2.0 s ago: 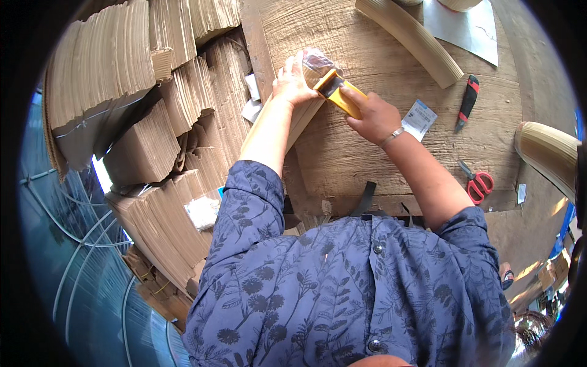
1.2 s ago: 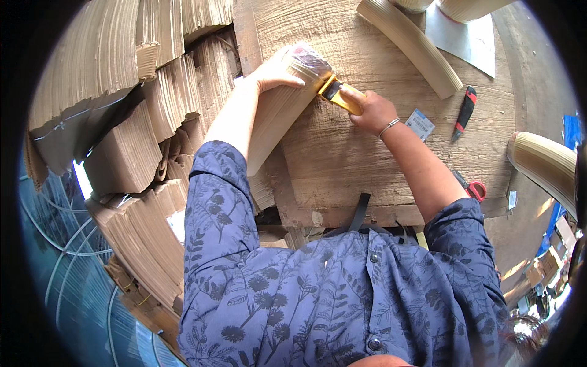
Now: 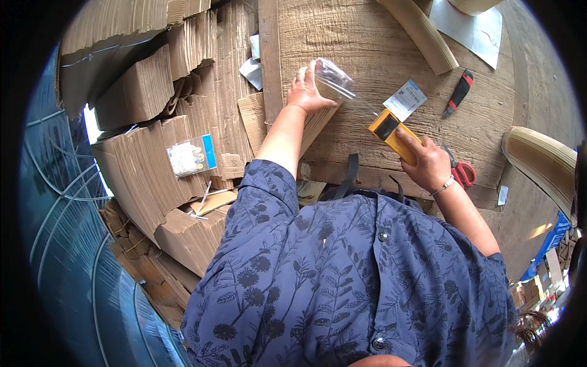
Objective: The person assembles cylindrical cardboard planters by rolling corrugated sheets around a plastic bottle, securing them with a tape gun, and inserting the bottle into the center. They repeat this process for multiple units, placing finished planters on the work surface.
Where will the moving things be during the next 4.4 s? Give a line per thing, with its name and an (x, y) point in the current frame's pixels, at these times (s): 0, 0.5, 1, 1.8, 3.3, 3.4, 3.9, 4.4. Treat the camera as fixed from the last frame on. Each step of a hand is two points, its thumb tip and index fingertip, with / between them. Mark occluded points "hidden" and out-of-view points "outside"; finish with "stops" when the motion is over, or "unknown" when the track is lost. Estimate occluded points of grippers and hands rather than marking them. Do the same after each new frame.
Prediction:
cardboard-wrapped potted plant: (315, 117) (299, 108) (291, 101) (288, 93) (301, 50) (319, 46) (315, 95) (311, 120)
yellow tape dispenser: (393, 134) (347, 93) (320, 79) (319, 74) (442, 149) (445, 151) (436, 161) (436, 161)
curled corrugated cardboard sheet: (422, 30) (422, 30) (422, 30) (422, 30) (422, 30) (422, 30) (422, 30) (403, 20)
left hand: (333, 106)/(311, 59) (312, 85)/(309, 52) (310, 87)/(288, 45) (301, 77)/(287, 38) (266, 45)/(264, 41) (280, 38)/(276, 31) (281, 105)/(274, 87) (277, 166)/(277, 152)
right hand: (405, 158)/(396, 128) (363, 117)/(354, 94) (337, 102)/(328, 78) (336, 87)/(327, 75) (443, 150)/(444, 142) (440, 152)/(444, 141) (439, 95)/(444, 91) (434, 48)/(434, 49)

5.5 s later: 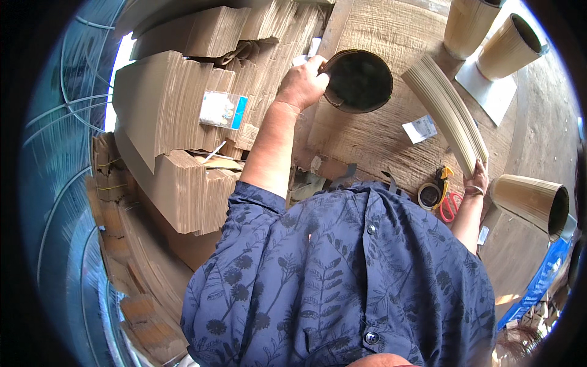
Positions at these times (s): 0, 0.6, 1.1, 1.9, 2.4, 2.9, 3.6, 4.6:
cardboard-wrapped potted plant: (358, 82) (316, 83) (334, 136) (332, 131) (337, 133) (339, 128) (333, 131) (315, 135)
curled corrugated cardboard sheet: (450, 112) (356, 114) (327, 138) (327, 130) (332, 131) (336, 124) (333, 128) (316, 129)
left hand: (326, 72)/(324, 61) (290, 114)/(286, 102) (307, 164)/(310, 159) (349, 130)/(326, 103) (327, 105)/(321, 108) (325, 104)/(322, 95) (347, 116)/(316, 91) (345, 144)/(328, 104)
right hand: (478, 159)/(481, 150) (411, 88)/(406, 75) (357, 88)/(350, 79) (366, 108)/(373, 101) (360, 106)/(365, 105) (359, 99)/(364, 101) (351, 86)/(357, 74) (348, 128)/(363, 119)

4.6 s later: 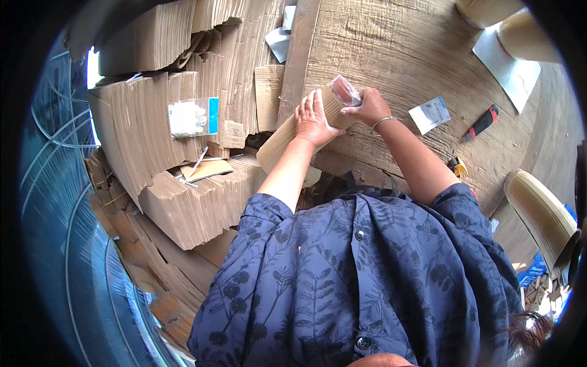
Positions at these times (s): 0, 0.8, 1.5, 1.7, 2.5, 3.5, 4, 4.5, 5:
cardboard-wrapped potted plant: (305, 127) (314, 122) (313, 128) (312, 134) (316, 135) (316, 133) (333, 137) (311, 129) (320, 131)
yellow tape dispenser: (457, 168) (442, 179) (409, 119) (369, 94) (358, 91) (354, 84) (370, 121) (357, 111) (388, 162)
curled corrugated cardboard sheet: (303, 128) (311, 124) (310, 131) (310, 135) (314, 135) (314, 134) (333, 139) (310, 130) (318, 133)
left hand: (341, 132)/(315, 88) (334, 125)/(312, 84) (355, 120)/(335, 90) (356, 120)/(340, 94) (355, 121)/(348, 96) (355, 122)/(348, 93) (354, 125)/(346, 86) (358, 128)/(335, 81) (352, 129)/(327, 82)
right hand: (342, 115)/(360, 101) (450, 184)/(465, 182) (407, 140)/(414, 105) (365, 112)/(373, 76) (348, 98)/(355, 72) (345, 92)/(351, 65) (371, 145)/(373, 115) (359, 137)/(362, 109) (392, 185)/(391, 159)

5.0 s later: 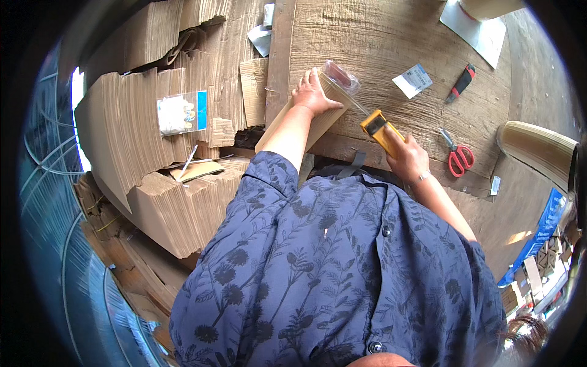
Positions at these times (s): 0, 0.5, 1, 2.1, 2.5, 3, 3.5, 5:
cardboard-wrapped potted plant: (309, 115) (298, 100) (283, 96) (290, 106) (288, 106) (283, 102) (299, 116) (305, 115)
yellow tape dispenser: (382, 132) (346, 88) (361, 118) (315, 76) (368, 98) (336, 79) (344, 85) (345, 81)
curled corrugated cardboard sheet: (307, 117) (298, 101) (281, 97) (290, 107) (288, 108) (283, 105) (300, 118) (306, 118)
left hand: (340, 108)/(310, 67) (320, 88)/(300, 51) (317, 88)/(291, 48) (312, 91)/(284, 56) (315, 92)/(281, 57) (296, 81)/(279, 53) (304, 88)/(294, 66) (325, 94)/(303, 61)
right hand: (390, 154)/(384, 126) (354, 106)/(347, 84) (370, 140)/(363, 110) (336, 95)/(320, 72) (388, 119)/(368, 89) (354, 91)/(338, 76) (363, 101)/(345, 80) (364, 101)/(349, 77)

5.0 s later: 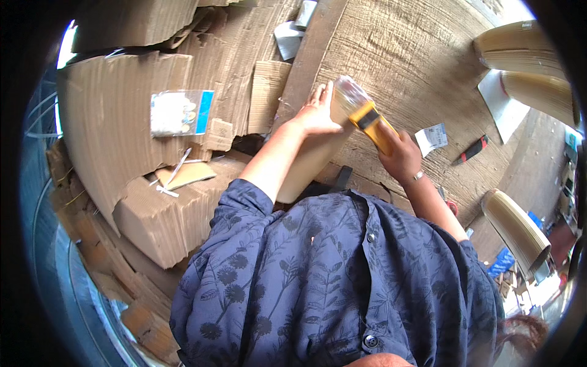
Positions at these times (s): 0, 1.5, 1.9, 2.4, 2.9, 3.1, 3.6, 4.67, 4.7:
cardboard-wrapped potted plant: (316, 142) (301, 124) (361, 87) (377, 123) (408, 153) (410, 155) (406, 156) (406, 147) (406, 147)
yellow tape dispenser: (371, 125) (419, 168) (427, 176) (424, 178) (426, 177) (426, 178) (423, 182) (439, 211) (439, 211)
curled corrugated cardboard sheet: (316, 145) (299, 128) (360, 91) (379, 130) (400, 176) (402, 180) (403, 181) (398, 175) (399, 175)
left hand: (343, 126)/(327, 80) (243, 147)/(249, 131) (335, 61)/(329, 44) (352, 105)/(348, 88) (392, 157)/(391, 90) (388, 170)/(412, 88) (363, 150)/(362, 127) (380, 117)/(377, 74) (380, 120)/(375, 76)
right hand: (383, 150)/(378, 124) (424, 180)/(427, 156) (427, 186)/(432, 171) (420, 195)/(427, 182) (423, 188)/(431, 174) (423, 189)/(431, 174) (421, 193)/(430, 175) (415, 119)/(409, 91) (413, 118)/(406, 92)

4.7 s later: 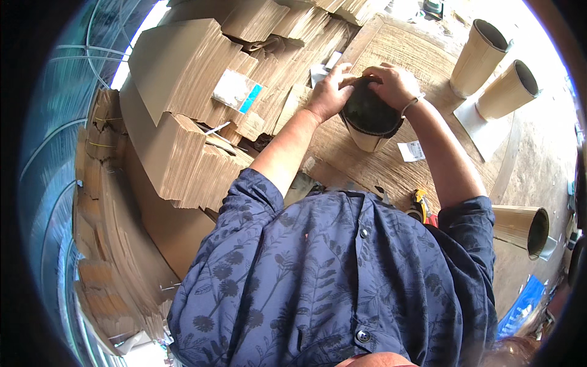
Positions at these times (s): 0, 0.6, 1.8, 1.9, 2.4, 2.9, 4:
left hand: (352, 89)/(350, 68) (357, 105)/(357, 85) (361, 107)/(363, 95) (361, 107)/(365, 93) (354, 94)/(357, 75) (346, 105)/(350, 82) (354, 128)/(351, 97)
right hand: (370, 87)/(365, 73) (376, 94)/(376, 88) (376, 98)/(370, 93) (378, 99)/(372, 94) (408, 105)/(412, 94) (391, 99)/(395, 100) (397, 86)/(388, 80)

